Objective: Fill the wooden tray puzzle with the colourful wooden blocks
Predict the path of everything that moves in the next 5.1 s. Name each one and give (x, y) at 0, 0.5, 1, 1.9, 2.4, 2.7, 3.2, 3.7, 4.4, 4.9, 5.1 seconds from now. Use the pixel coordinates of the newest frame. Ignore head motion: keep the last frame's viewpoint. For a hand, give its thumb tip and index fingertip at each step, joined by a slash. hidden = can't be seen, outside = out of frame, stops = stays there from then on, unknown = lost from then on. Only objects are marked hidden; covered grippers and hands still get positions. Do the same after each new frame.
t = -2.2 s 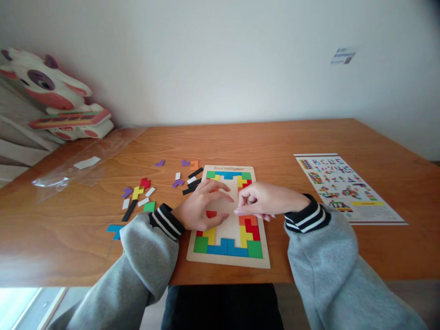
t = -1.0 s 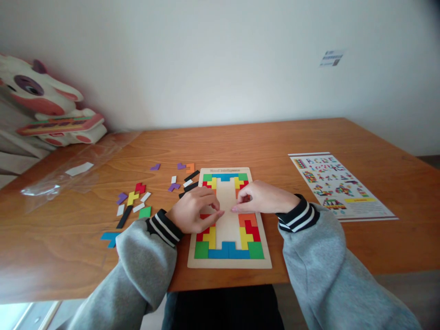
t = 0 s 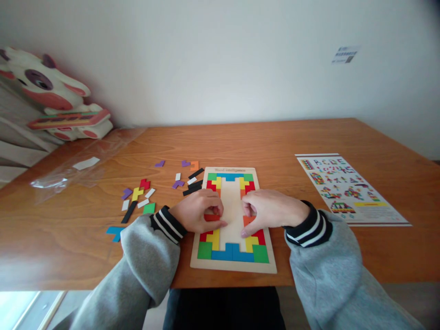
left hand: (227, 224)/(220, 218) (223, 206)/(222, 204) (219, 197)/(224, 193) (218, 193)/(221, 192) (214, 189)/(217, 187) (209, 184)/(215, 182) (191, 176)/(198, 169) (194, 195)/(196, 179) (192, 191)/(192, 180) (189, 185)/(194, 183) (190, 186)/(194, 180)
right hand: (241, 237)/(250, 217) (233, 218)/(256, 214) (236, 184)/(249, 189) (240, 173)/(250, 185) (256, 174)/(258, 169) (253, 174)/(253, 170) (255, 174)/(253, 170) (257, 174)/(255, 168) (252, 171)/(254, 170) stops

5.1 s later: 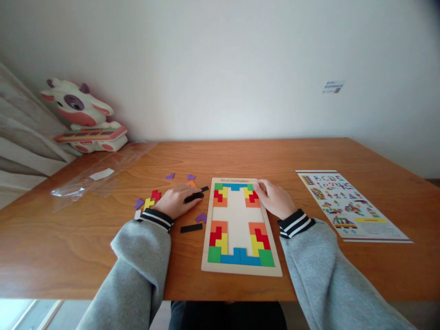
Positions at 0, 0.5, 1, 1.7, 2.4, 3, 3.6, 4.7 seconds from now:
purple L-shaped block: (201, 217) (201, 217) (201, 217) (201, 217) (197, 217) (247, 178) (241, 194) (239, 192)
purple L-shaped block: (191, 177) (191, 177) hidden hidden (179, 185) (181, 183) stops
left hand: (199, 198)/(202, 193) (194, 188)/(197, 180) (187, 183)/(189, 182) (181, 181)/(183, 183) (184, 184)/(181, 180) (182, 181)/(182, 181) (185, 182)/(184, 181) (185, 183)/(184, 183)
right hand: (256, 186)/(258, 183) (256, 186)/(258, 184) (256, 186)/(258, 183) (217, 209)/(218, 209) (196, 222)/(200, 215) (244, 179)/(242, 177) (241, 194)/(238, 193) (242, 194)/(240, 190)

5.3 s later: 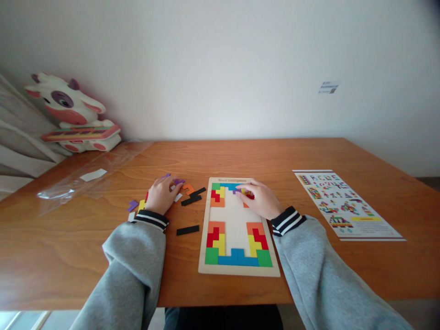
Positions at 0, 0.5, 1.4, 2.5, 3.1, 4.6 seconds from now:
purple L-shaped block: (179, 182) (178, 181) (220, 189) (230, 191) stops
purple L-shaped block: (167, 175) (167, 175) (167, 175) (167, 175) (167, 175) (176, 181)
left hand: (181, 183)/(180, 181) (178, 184)/(179, 178) (224, 189)/(228, 187) (233, 205)/(235, 195) (223, 210)/(224, 192) (178, 182)/(178, 179)
right hand: (239, 192)/(236, 189) (242, 189)/(239, 186) (247, 183)/(245, 181) (244, 188)/(241, 186) stops

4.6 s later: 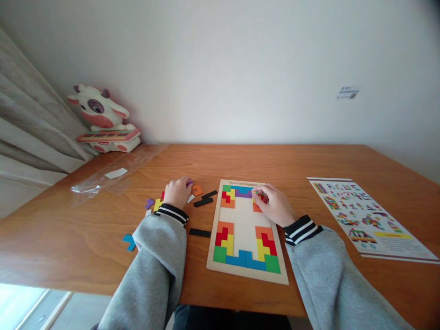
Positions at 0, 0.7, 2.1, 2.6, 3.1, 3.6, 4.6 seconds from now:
purple L-shaped block: (189, 182) (237, 222) (239, 248) stops
left hand: (191, 183)/(191, 181) (236, 217)/(238, 216) (243, 243)/(236, 241) (232, 205)/(232, 206) (153, 201)/(154, 197) (153, 200)/(154, 197) (155, 209)/(157, 202)

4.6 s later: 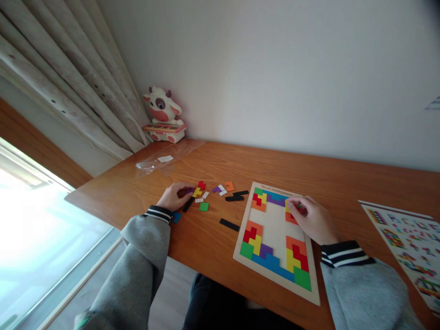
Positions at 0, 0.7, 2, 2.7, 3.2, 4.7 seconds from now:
purple L-shaped block: (189, 191) (206, 180) (285, 244) (285, 249) (290, 248) (290, 248)
left hand: (194, 193)/(195, 188) (213, 184)/(209, 176) (274, 225)/(268, 223) (273, 227)/(270, 224) (274, 227)/(270, 225) (258, 209)/(267, 206)
right hand: (289, 203)/(288, 202) (290, 201)/(288, 200) (276, 247)/(277, 246) (275, 254)/(281, 248) (274, 246)/(286, 251) (283, 236)/(290, 232)

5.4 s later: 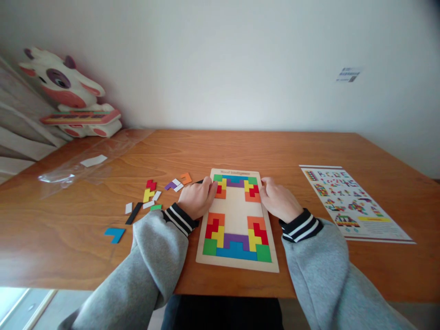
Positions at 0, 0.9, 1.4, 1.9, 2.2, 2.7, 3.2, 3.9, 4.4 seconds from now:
long black bar block: (134, 213) (134, 213) (134, 213) (133, 213) (135, 211) (146, 201) (237, 209) (240, 220) (238, 220)
long black bar block: hidden hidden (185, 225) (185, 225) (185, 224) (188, 212) (239, 184) (235, 197) (234, 199)
left hand: (215, 184)/(210, 188) (215, 184)/(210, 188) (195, 185)/(190, 186) (132, 216)/(132, 211) (128, 219)/(134, 208) (146, 202)/(151, 201) (234, 210)/(239, 213) (238, 229)/(244, 226) (233, 210)/(229, 217)
right hand: (262, 186)/(262, 182) (255, 182)/(259, 178) (257, 180)/(262, 176) (189, 228)/(187, 221) (188, 227)/(182, 216) (194, 213)/(187, 212) (241, 184)/(238, 182) (235, 198)/(233, 197) (234, 198)/(233, 198)

